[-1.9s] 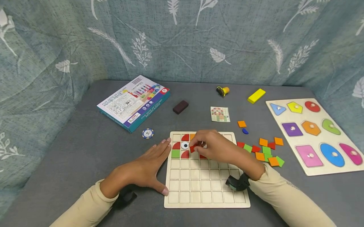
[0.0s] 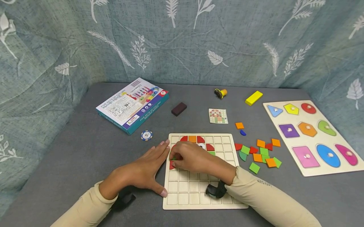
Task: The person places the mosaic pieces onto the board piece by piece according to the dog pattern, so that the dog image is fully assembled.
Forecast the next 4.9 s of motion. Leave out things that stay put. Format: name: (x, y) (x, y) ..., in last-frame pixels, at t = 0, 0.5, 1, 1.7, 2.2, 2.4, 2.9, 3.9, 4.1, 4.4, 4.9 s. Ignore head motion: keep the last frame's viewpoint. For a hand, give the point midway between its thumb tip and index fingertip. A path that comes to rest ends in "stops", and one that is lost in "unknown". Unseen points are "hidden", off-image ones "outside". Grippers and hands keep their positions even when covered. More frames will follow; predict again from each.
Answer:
red quarter-circle tile: (238, 146) (238, 146) (238, 146) (238, 146) (238, 146) (238, 146) (238, 145) (240, 143) (243, 137) (240, 134) (236, 135)
right hand: (166, 161) (171, 150) (191, 142) (214, 138) (228, 141) (229, 143) (228, 146) (229, 144) (230, 138) (229, 135) (224, 136)

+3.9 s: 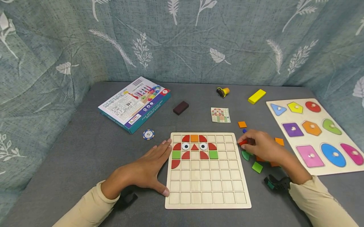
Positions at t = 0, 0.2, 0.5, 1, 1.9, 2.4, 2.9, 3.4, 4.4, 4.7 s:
red quarter-circle tile: (243, 143) (246, 136) (243, 134) (239, 134) (212, 145) (198, 151) (187, 151) (180, 163) (186, 163) (185, 163)
right hand: (231, 143) (233, 138) (232, 134) (226, 135) (202, 144) (188, 148) (179, 149) (173, 160) (179, 159) (178, 161)

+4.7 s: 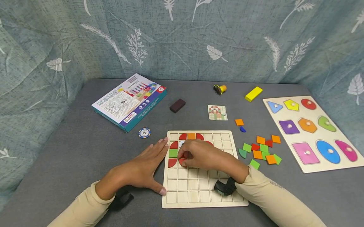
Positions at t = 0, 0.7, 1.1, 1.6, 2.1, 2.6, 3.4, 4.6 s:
orange square tile: (239, 122) (239, 122) (239, 122) (239, 122) (239, 122) (239, 122) (239, 123) (219, 132)
right hand: (174, 160) (185, 143) (202, 133) (221, 120) (230, 118) (229, 121) (229, 123) (210, 129)

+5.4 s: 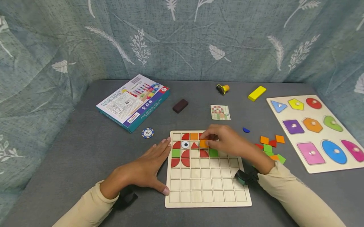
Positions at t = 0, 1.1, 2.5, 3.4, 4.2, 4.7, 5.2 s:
orange square tile: (204, 144) (196, 162) stops
right hand: (196, 141) (189, 158) (196, 152) (234, 142) (246, 146) (246, 147) (241, 142)

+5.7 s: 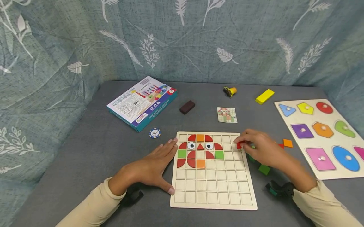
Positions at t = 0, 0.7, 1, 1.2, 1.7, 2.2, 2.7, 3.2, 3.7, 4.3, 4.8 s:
red quarter-circle tile: (239, 145) (220, 150) (216, 152) (211, 155) (208, 161) (210, 164) stops
right hand: (228, 143) (210, 146) (205, 150) (203, 151) (200, 158) (201, 161) (200, 161) (200, 161) (213, 150) (236, 143) (252, 142)

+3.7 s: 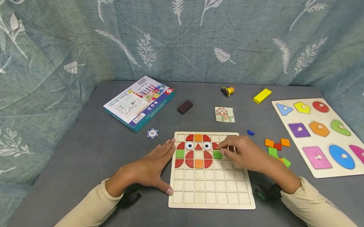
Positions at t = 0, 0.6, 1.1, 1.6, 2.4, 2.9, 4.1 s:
red quarter-circle tile: (278, 146) (278, 146) (278, 146) (278, 146) (277, 146) (276, 147) (271, 142)
right hand: (211, 150) (234, 142) (250, 141) (264, 142) (264, 147) (263, 147) (259, 142)

